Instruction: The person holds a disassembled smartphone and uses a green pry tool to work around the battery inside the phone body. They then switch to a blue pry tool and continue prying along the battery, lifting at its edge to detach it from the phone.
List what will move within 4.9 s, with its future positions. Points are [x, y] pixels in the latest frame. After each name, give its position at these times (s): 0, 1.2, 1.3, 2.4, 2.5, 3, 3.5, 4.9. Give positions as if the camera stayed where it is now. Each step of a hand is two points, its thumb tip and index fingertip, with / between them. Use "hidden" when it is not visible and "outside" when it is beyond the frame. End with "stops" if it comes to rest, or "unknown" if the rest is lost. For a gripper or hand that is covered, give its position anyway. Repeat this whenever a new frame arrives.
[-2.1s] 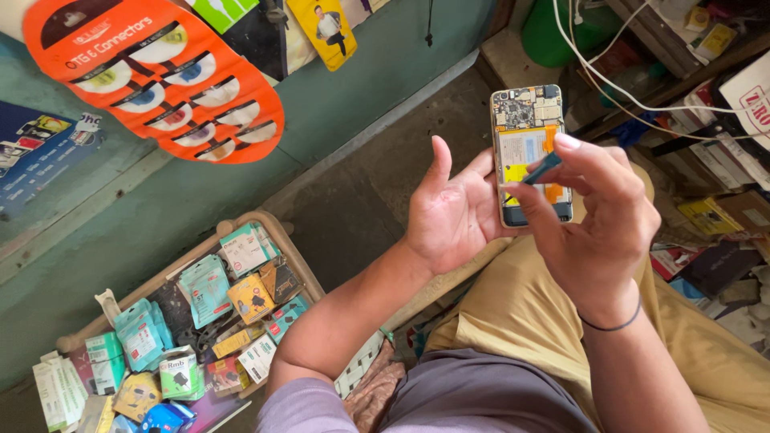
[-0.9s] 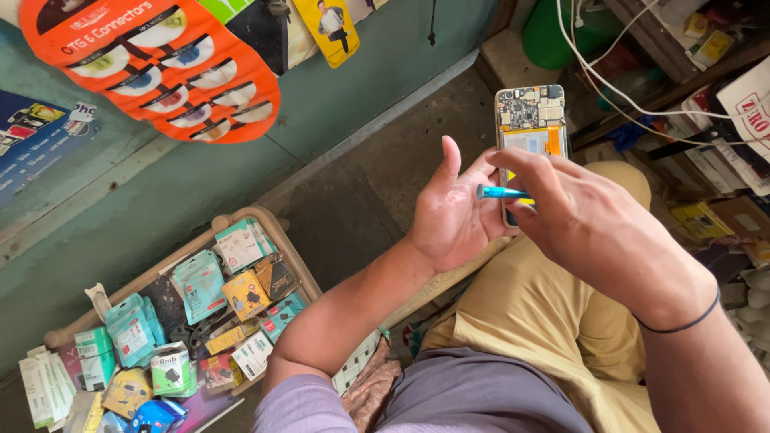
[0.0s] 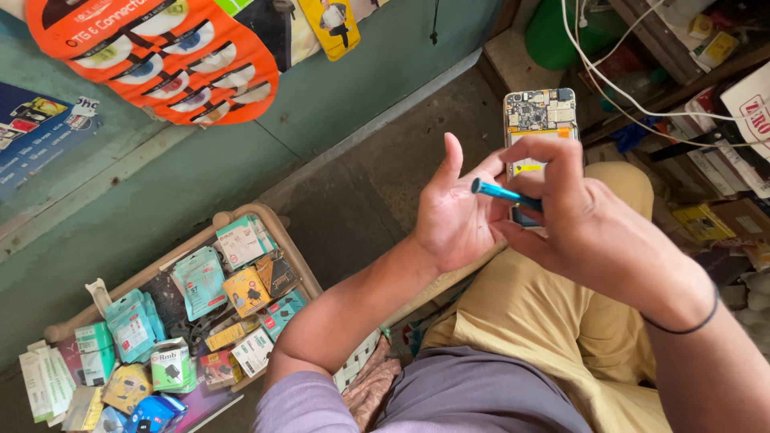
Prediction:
opened smartphone with exposed battery: [541, 154] [542, 168] [542, 172] [549, 173] stops
teal-blue screwdriver-like pry tool: [510, 196] [687, 164] [679, 160] [649, 162] [641, 157] [630, 149] [635, 143] [633, 133]
left hand: [442, 135]/[534, 152] [436, 142]/[543, 148] [436, 145]/[546, 150] stops
right hand: [498, 225]/[528, 157] [668, 167]/outside [664, 162]/[757, 155] [636, 166]/[713, 145] [616, 172]/[706, 141] [605, 171]/[687, 122] [610, 159]/[692, 95] [609, 152]/[685, 86]

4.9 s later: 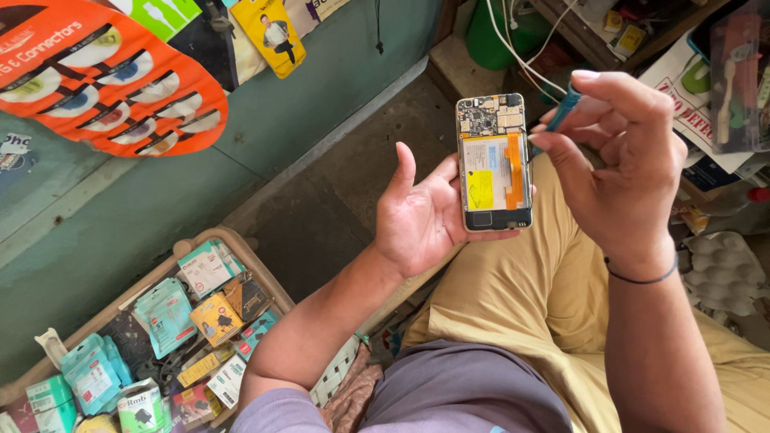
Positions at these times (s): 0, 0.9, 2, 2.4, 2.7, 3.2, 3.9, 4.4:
opened smartphone with exposed battery: [494, 162] [485, 158] stops
teal-blue screwdriver-like pry tool: [557, 117] [544, 116] [538, 119] [539, 116] [574, 108] [533, 161] [514, 163] [521, 155]
left hand: [393, 143]/[493, 142] [386, 140]/[483, 136] [384, 139]/[482, 137] stops
right hand: [541, 136]/[592, 71] [530, 136]/[578, 73] [520, 137]/[565, 79] [522, 138]/[571, 86] [554, 118]/[621, 71] [522, 172]/[532, 158] [521, 176]/[521, 154] [524, 163]/[530, 145]

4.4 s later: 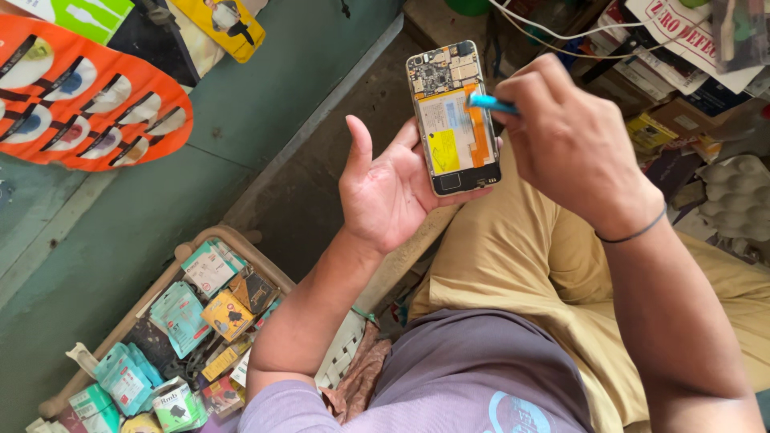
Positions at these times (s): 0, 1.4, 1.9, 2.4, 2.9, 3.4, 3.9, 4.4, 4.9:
teal-blue screwdriver-like pry tool: [498, 106] [539, 135] [576, 127] [543, 137] [521, 138] [521, 125] [522, 113] stops
right hand: [502, 114]/[505, 93] [521, 136]/[525, 115] [551, 140]/[630, 106] [532, 144]/[596, 113] [507, 152]/[556, 108] [498, 139]/[544, 86] [512, 131]/[555, 74] [510, 136]/[562, 79] [518, 121]/[560, 68]

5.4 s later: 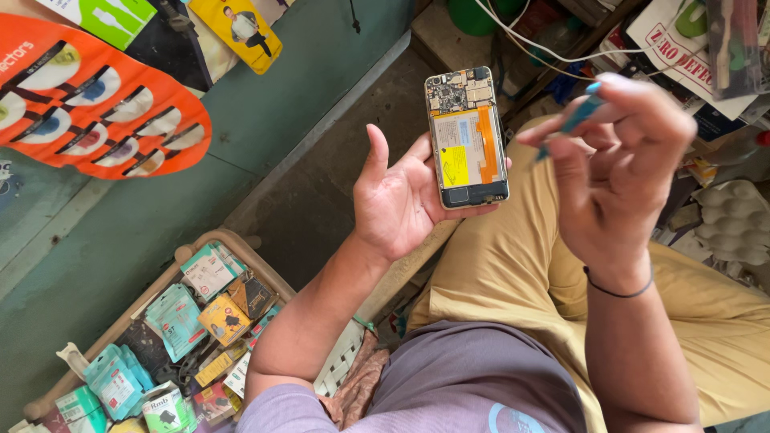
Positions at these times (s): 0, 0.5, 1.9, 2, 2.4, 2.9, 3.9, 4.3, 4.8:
teal-blue screwdriver-like pry tool: [569, 124] [528, 152] [522, 139] [528, 135] [565, 119] [577, 142] [550, 142] [543, 138] [547, 131]
right hand: [554, 138]/[611, 102] [512, 180]/[521, 103] [511, 171]/[541, 101] [514, 172]/[544, 99] [536, 142]/[548, 101] [562, 142]/[639, 113] [541, 150]/[598, 117] [528, 154]/[587, 114] [535, 149]/[596, 105]

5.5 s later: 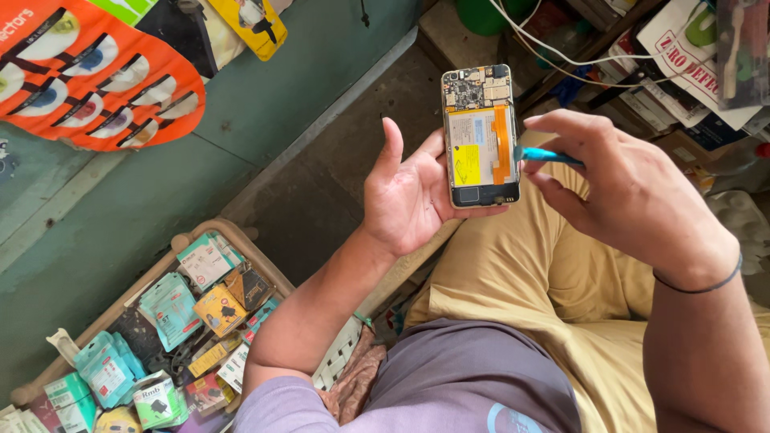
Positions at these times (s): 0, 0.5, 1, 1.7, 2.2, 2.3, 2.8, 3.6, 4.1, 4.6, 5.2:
opened smartphone with exposed battery: [480, 136] [481, 135] [482, 137] [478, 135] [481, 137] [480, 137] [483, 139] [485, 141] [483, 141] [470, 135] [457, 130]
teal-blue screwdriver-like pry tool: [550, 156] [532, 161] [538, 148] [547, 133] [550, 140] [553, 138] [619, 150] [578, 160] [557, 152] [527, 140] [513, 129]
left hand: [380, 121]/[480, 114] [378, 120]/[478, 113] [382, 122]/[483, 114] [387, 125]/[477, 115] [391, 126]/[479, 116] [390, 123]/[480, 117] [383, 122]/[487, 119] [385, 123]/[486, 122] [384, 121]/[484, 123] [371, 110]/[472, 115] [356, 102]/[463, 108]
right hand: [528, 180]/[544, 118] [527, 184]/[536, 122] [524, 181]/[551, 111] [522, 172]/[560, 105] [522, 174]/[558, 110] [525, 175]/[558, 117] [582, 158]/[597, 141] [575, 156]/[636, 144] [544, 168]/[604, 135] [500, 159]/[553, 106] [500, 145]/[540, 96]

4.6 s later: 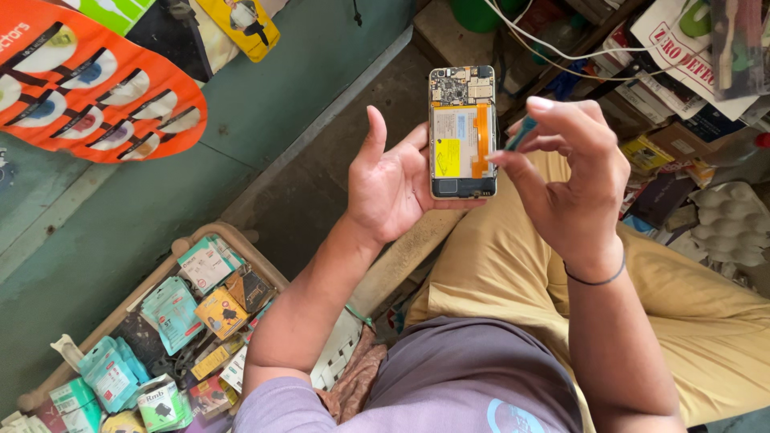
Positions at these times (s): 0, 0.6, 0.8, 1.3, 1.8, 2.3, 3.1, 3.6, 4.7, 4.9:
teal-blue screwdriver-like pry tool: [519, 136] [504, 125] [507, 125] [516, 119] [541, 122] [512, 145] [522, 133] [506, 147] [539, 110] [614, 123]
left hand: [363, 110]/[465, 112] [348, 102]/[456, 106] [349, 103]/[454, 107] [350, 103]/[459, 108] [353, 103]/[463, 107] [358, 105]/[461, 105] [361, 108]/[460, 106] [367, 108]/[461, 109] [381, 116]/[473, 113] [389, 116]/[477, 112]
right hand: [494, 156]/[543, 101] [493, 141]/[530, 92] [484, 143]/[533, 82] [502, 133]/[549, 86] [528, 141]/[567, 79] [501, 170]/[517, 93] [502, 168]/[534, 92] [498, 170]/[521, 110] [494, 134]/[519, 108] [592, 116]/[564, 124]

